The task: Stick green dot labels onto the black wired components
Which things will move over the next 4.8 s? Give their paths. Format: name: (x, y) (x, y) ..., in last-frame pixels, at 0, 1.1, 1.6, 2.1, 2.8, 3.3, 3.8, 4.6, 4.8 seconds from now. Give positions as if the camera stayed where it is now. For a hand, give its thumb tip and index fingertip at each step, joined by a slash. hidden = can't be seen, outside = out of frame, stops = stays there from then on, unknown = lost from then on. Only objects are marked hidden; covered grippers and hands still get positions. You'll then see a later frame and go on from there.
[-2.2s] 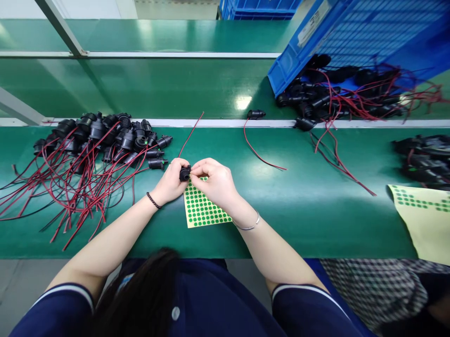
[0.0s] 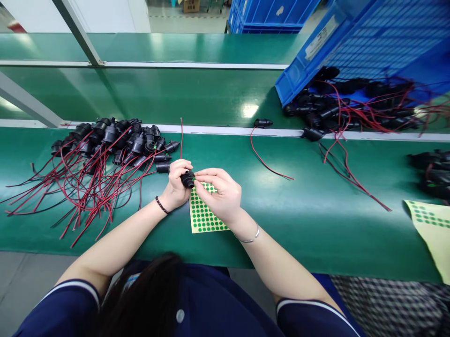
black component with red wire: (188, 179) (189, 176) (192, 179) (119, 129) hidden hidden hidden hidden hidden
black component with red wire: (263, 124) (263, 124) (263, 124) (263, 124) (253, 119) (184, 155) (184, 164) (191, 173) (192, 173)
left hand: (194, 179)/(190, 174) (191, 176)/(190, 170) (195, 176)/(197, 173) (141, 145)/(124, 127) (180, 148)/(173, 133) (196, 160)/(190, 148) (196, 169)/(189, 157) (197, 177)/(194, 167) (197, 178)/(195, 168)
right hand: (197, 181)/(193, 182) (200, 178)/(193, 178) (199, 179)/(197, 182) (222, 162)/(219, 161) (243, 125)/(251, 114) (206, 172)/(205, 171) (199, 184)/(198, 181) (201, 177)/(203, 176) (201, 177)/(203, 177)

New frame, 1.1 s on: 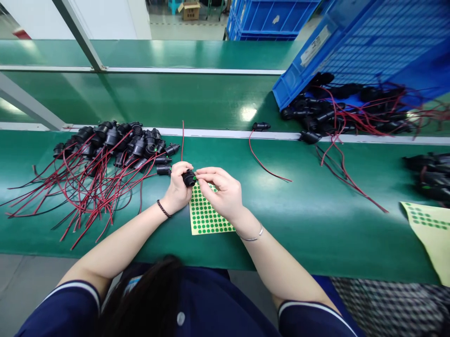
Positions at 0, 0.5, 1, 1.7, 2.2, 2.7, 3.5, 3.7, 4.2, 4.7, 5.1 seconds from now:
black component with red wire: (189, 178) (193, 181) (122, 133) hidden hidden hidden hidden hidden hidden hidden hidden
black component with red wire: (261, 126) (261, 126) (261, 126) (251, 123) (188, 157) (187, 165) (193, 175) stops
left hand: (192, 178)/(190, 172) (196, 179)/(197, 175) (144, 148)/(127, 130) (180, 151)/(174, 136) (196, 163)/(191, 151) (196, 171)/(190, 160) (197, 179)/(195, 169) stops
right hand: (201, 180)/(193, 180) (200, 181)/(197, 184) (222, 164)/(219, 164) (242, 128)/(250, 118) (206, 175)/(205, 174) (200, 186)/(198, 183) (201, 179)/(204, 178) (201, 179)/(203, 180) (202, 180)/(202, 181) (202, 178)/(202, 181) (200, 178)/(201, 177)

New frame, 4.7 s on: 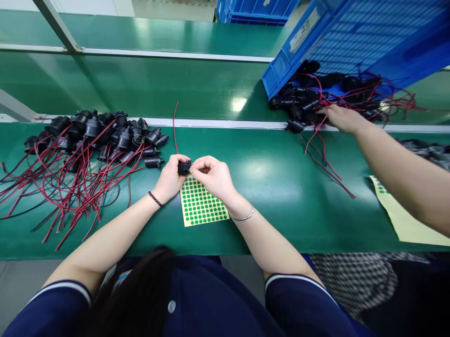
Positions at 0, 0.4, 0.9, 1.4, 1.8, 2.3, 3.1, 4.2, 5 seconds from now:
left hand: (185, 171)/(184, 163) (184, 171)/(182, 162) (186, 171)/(183, 163) (189, 173)/(185, 164) (188, 169)/(180, 164) (186, 170)/(184, 168) (183, 169)/(191, 168) (184, 169)/(191, 166) (192, 171)/(184, 164)
right hand: (192, 170)/(192, 173) (189, 170)/(191, 168) (187, 173)/(191, 167) (194, 168)/(198, 162) (197, 169)/(194, 171) (197, 170)/(194, 172) (197, 172)/(193, 177) (197, 173)/(192, 177) (198, 168)/(192, 170)

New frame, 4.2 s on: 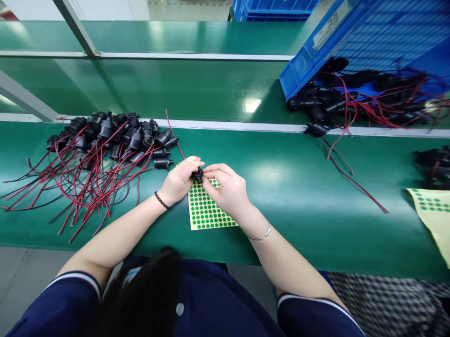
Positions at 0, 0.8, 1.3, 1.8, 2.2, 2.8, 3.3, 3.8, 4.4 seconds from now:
black component with red wire: (198, 174) (197, 171) (193, 166) (77, 109) (130, 125) hidden hidden hidden hidden
black component with red wire: (316, 129) (316, 129) (316, 129) (316, 129) (316, 129) (257, 122) (178, 153) (180, 155) (190, 168)
left hand: (193, 172)/(199, 169) (201, 173)/(192, 166) (194, 168)/(190, 162) (107, 123)/(91, 101) (136, 130)/(128, 128) (199, 155)/(198, 132) (191, 152)/(185, 143) (188, 159)/(180, 144) (194, 172)/(194, 165)
right hand: (205, 176)/(200, 180) (207, 171)/(201, 173) (209, 169)/(206, 167) (215, 166)/(212, 166) (265, 135)/(262, 135) (253, 128)/(256, 120) (206, 169)/(204, 169) (202, 181)/(201, 178) (203, 174)/(205, 174)

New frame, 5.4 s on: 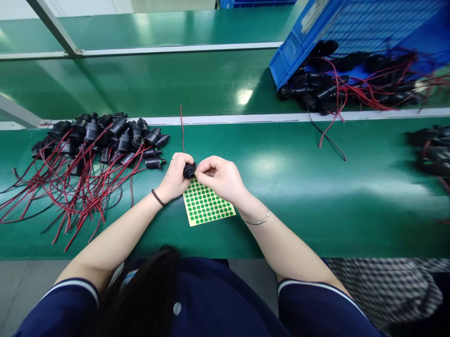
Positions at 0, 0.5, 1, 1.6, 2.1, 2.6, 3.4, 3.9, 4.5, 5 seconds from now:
black component with red wire: (189, 170) (188, 171) (185, 166) (188, 170) (189, 175) (187, 174) (186, 174) (188, 175) (2, 110) (132, 129)
green dot sticker: hidden hidden (192, 165) (195, 169) (194, 171) (193, 172) (193, 174) hidden hidden hidden
left hand: (187, 172)/(192, 167) (188, 173)/(191, 167) (190, 170)/(189, 162) (190, 170)/(192, 165) (189, 171)/(193, 168) (190, 171)/(188, 168) (192, 172)/(189, 167) (193, 169)/(197, 166) (71, 128)/(44, 107) (143, 138)/(132, 129)
right hand: (197, 174)/(197, 174) (191, 176)/(194, 168) (195, 170)/(195, 167) (199, 171)/(196, 175) (199, 174)/(194, 178) (198, 175)/(193, 177) (199, 174)/(194, 175) (201, 176)/(193, 177) (211, 163)/(207, 158) (266, 122)/(264, 119)

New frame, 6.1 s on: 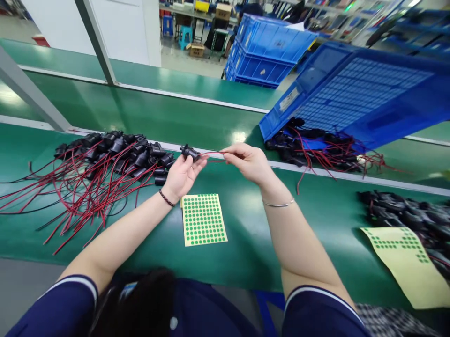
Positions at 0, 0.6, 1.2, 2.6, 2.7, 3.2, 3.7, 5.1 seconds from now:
black component with red wire: (190, 153) (188, 182) (188, 184) (192, 190) stops
left hand: (193, 152)/(197, 154) (197, 187)/(191, 178) (195, 187)/(194, 182) (192, 193)/(197, 189) (192, 193)/(197, 189) (193, 191)/(196, 187) (193, 189)/(197, 182) (195, 188)/(197, 180)
right hand: (224, 156)/(221, 152) (200, 199)/(198, 196) (201, 193)/(201, 195) (199, 193)/(199, 192) (198, 193)/(199, 190) (197, 193)/(197, 189) (203, 191)/(199, 193) (202, 191)/(199, 191)

